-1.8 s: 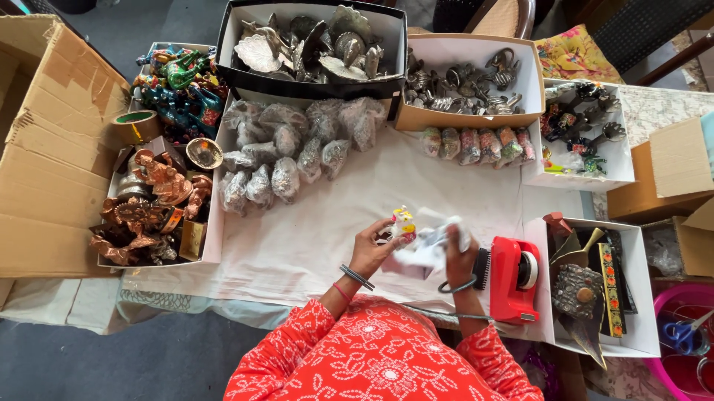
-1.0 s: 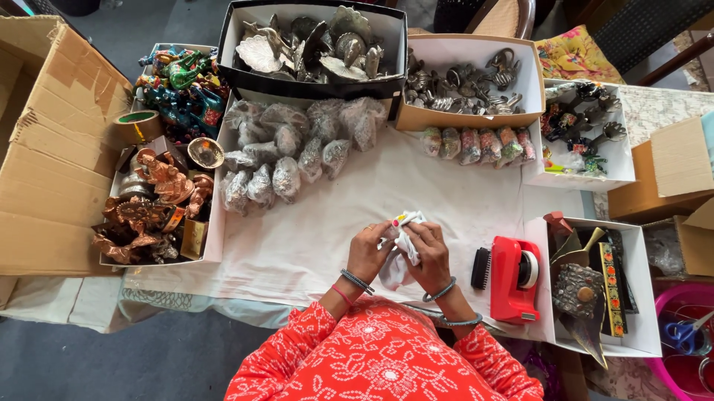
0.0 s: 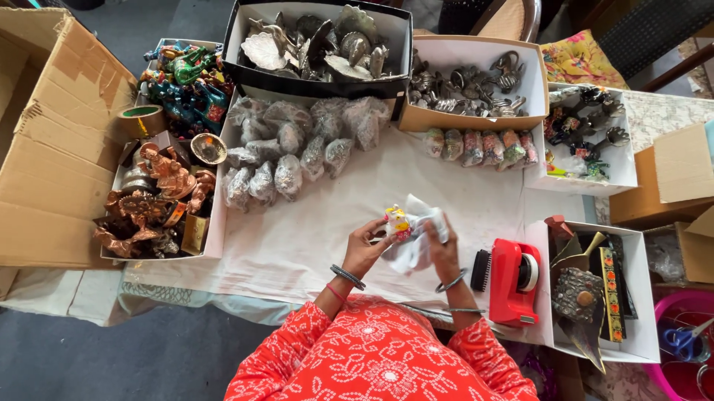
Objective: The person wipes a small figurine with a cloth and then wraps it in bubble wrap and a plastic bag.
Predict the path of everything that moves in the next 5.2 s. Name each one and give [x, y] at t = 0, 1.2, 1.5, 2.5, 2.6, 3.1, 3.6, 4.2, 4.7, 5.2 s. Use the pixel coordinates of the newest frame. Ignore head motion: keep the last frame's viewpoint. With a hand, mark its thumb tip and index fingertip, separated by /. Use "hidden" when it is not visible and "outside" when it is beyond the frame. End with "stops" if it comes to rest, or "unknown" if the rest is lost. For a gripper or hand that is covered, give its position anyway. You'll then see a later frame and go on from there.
small white, yellow and red elephant figurine: [397, 223] [387, 217] [380, 212] [376, 207] [382, 204] [387, 207] [385, 218] [384, 217] [374, 216] [374, 217]
white wiping cloth: [417, 236] [396, 242] [406, 231] [389, 221] [388, 223] [396, 230] [396, 234] [410, 234] [414, 214] [409, 220]
left hand: [395, 238]/[390, 219] [384, 229]/[382, 214] [375, 221]/[375, 209] [384, 228]/[379, 208] [386, 229]/[381, 210] [388, 229]/[383, 211] [381, 216]/[384, 220] [373, 219]/[377, 214] [360, 213]/[364, 216] [364, 218]/[362, 214]
right hand: [427, 224]/[426, 213] [400, 234]/[410, 216] [418, 223]/[418, 213] [382, 228]/[389, 204] [390, 218]/[395, 200] [405, 204]/[396, 200] [391, 232]/[402, 211] [412, 223]/[421, 210] [427, 217]/[452, 203] [412, 227]/[415, 216]

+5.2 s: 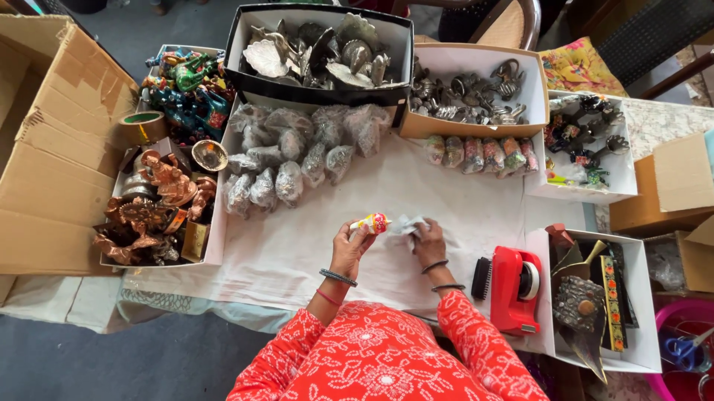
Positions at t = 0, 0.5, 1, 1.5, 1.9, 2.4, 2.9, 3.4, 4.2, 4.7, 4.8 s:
small white, yellow and red elephant figurine: [374, 224] [380, 238] [380, 232] [386, 227] [380, 232] [380, 231] [376, 218] [381, 224] [385, 228] [373, 227] [376, 229]
white wiping cloth: [408, 227] [386, 221] [403, 223] [414, 228] [406, 232] [411, 231] [398, 239] [405, 239] [398, 239] [421, 241] [418, 234]
left hand: [363, 225]/[362, 221] [388, 242]/[381, 223] [379, 232]/[378, 222] [370, 225]/[382, 225] [368, 227]/[377, 226] [380, 233]/[379, 225] [377, 226]/[379, 217] [386, 238]/[385, 216] [385, 242]/[386, 222] [364, 228]/[372, 220] [372, 232]/[379, 221]
right hand: [412, 234]/[415, 223] [394, 222]/[394, 213] [409, 228]/[407, 217] [409, 235]/[413, 229] [401, 241]/[406, 227] [407, 239]/[418, 226] [391, 248]/[397, 233] [409, 240]/[413, 229] [408, 250]/[396, 232] [425, 248]/[420, 233] [426, 242]/[421, 225]

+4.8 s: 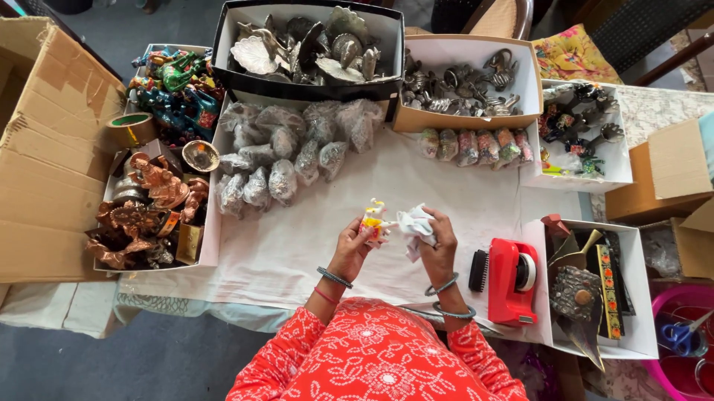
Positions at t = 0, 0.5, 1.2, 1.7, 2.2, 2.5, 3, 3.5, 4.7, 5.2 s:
white wiping cloth: [416, 227] [395, 240] [403, 240] [386, 237] [405, 230] [401, 232] [387, 229] [377, 235] [392, 238] [403, 236]
left hand: [369, 226]/[377, 215] [375, 228]/[367, 205] [386, 241]/[378, 214] [378, 249]/[374, 205] [382, 229]/[380, 208] [385, 228]/[374, 211] [366, 218]/[385, 227] [361, 220]/[387, 224] [354, 218]/[372, 211] [387, 241]/[385, 226]
right hand: [424, 236]/[418, 218] [402, 249]/[393, 235] [411, 252]/[406, 236] [397, 254]/[381, 238] [408, 236]/[403, 225] [394, 235]/[394, 227] [388, 239]/[396, 218] [377, 249]/[383, 236] [395, 236]/[395, 223] [394, 240]/[401, 223]

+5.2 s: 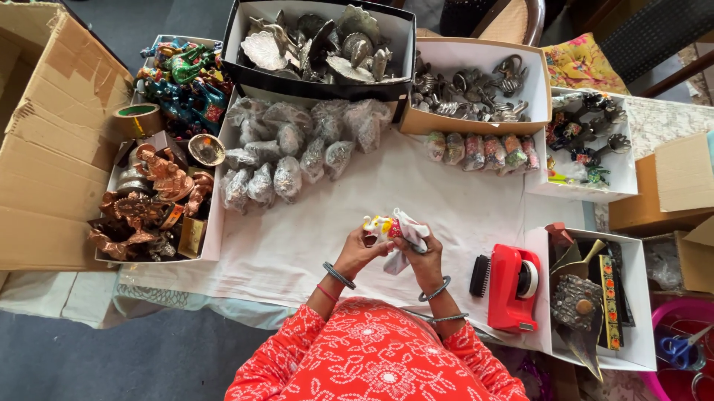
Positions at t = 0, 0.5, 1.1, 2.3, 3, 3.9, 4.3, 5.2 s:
small white, yellow and red elephant figurine: [382, 228] [375, 229] [388, 238] [374, 224] [393, 234] [410, 211] [404, 203] [404, 203]
white wiping cloth: [406, 237] [399, 239] [416, 236] [439, 236] [466, 238] stops
left hand: [389, 241]/[388, 226] [386, 248]/[385, 223] [396, 255]/[396, 230] [385, 237]/[376, 213] [391, 254]/[388, 224] [354, 270]/[360, 265] [353, 267]/[361, 266] [344, 246]/[348, 246]
right hand: [397, 241]/[404, 224] [402, 253]/[395, 236] [415, 229]/[411, 221] [445, 252]/[441, 232] [393, 239]/[395, 226] [401, 207]/[416, 208] [411, 228]/[423, 226] [495, 384]/[505, 387]

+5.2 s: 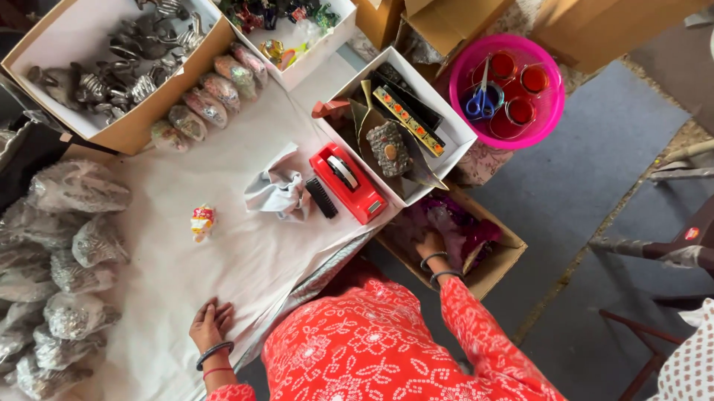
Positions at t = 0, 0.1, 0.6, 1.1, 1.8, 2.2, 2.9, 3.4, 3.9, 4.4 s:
clear plastic wrap: hidden hidden [417, 226] [277, 242] [231, 266] [234, 280] [232, 289] [212, 235] [195, 231] [208, 222]
left hand: [211, 304]/[215, 298] [213, 302]/[217, 296] [223, 300]/[227, 295] [296, 274]/[244, 239] [190, 298]/[190, 287] [177, 312]/[178, 312] [196, 316]/[138, 328] [197, 278]/[196, 276] [192, 263]/[198, 262] [196, 267]/[198, 266]
right hand: [412, 236]/[419, 229] [407, 240]/[416, 236] [432, 215]/[432, 217] [268, 236]/[266, 229] [267, 259]/[256, 241] [266, 253]/[262, 236] [258, 255]/[258, 251] [216, 213]/[210, 195] [189, 207]/[185, 191] [237, 183]/[219, 168]

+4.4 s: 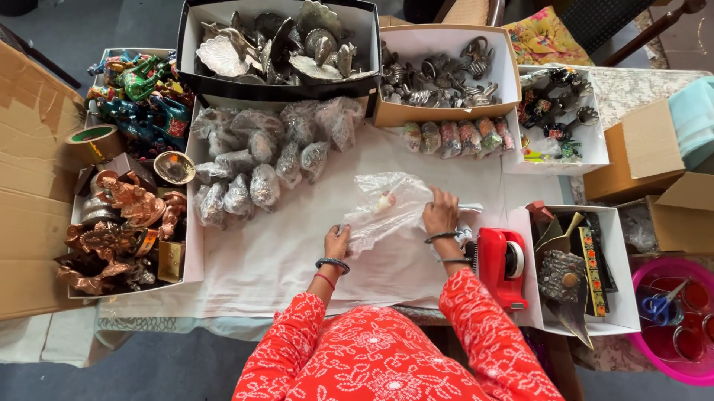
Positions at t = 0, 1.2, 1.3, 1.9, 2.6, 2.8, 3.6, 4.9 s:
small white, yellow and red elephant figurine: [385, 202] [385, 202] [385, 202] [385, 202] [385, 202] [384, 201] [383, 199] [362, 210]
clear plastic wrap: [386, 207] [382, 198] [387, 196] [390, 191] [384, 201] [380, 200] [392, 183] [366, 213]
left hand: [348, 224]/[346, 224] [361, 233]/[343, 221] [358, 234]/[340, 217] [377, 203]/[349, 188] [355, 194]/[346, 179] [395, 218]/[402, 196] [382, 218]/[380, 190] [364, 215]/[369, 210]
right hand: [431, 204]/[432, 185] [398, 198]/[402, 189] [409, 202]/[409, 190] [394, 223]/[404, 205] [398, 227]/[406, 203] [398, 225]/[406, 203] [388, 188]/[383, 181] [372, 219]/[373, 199]

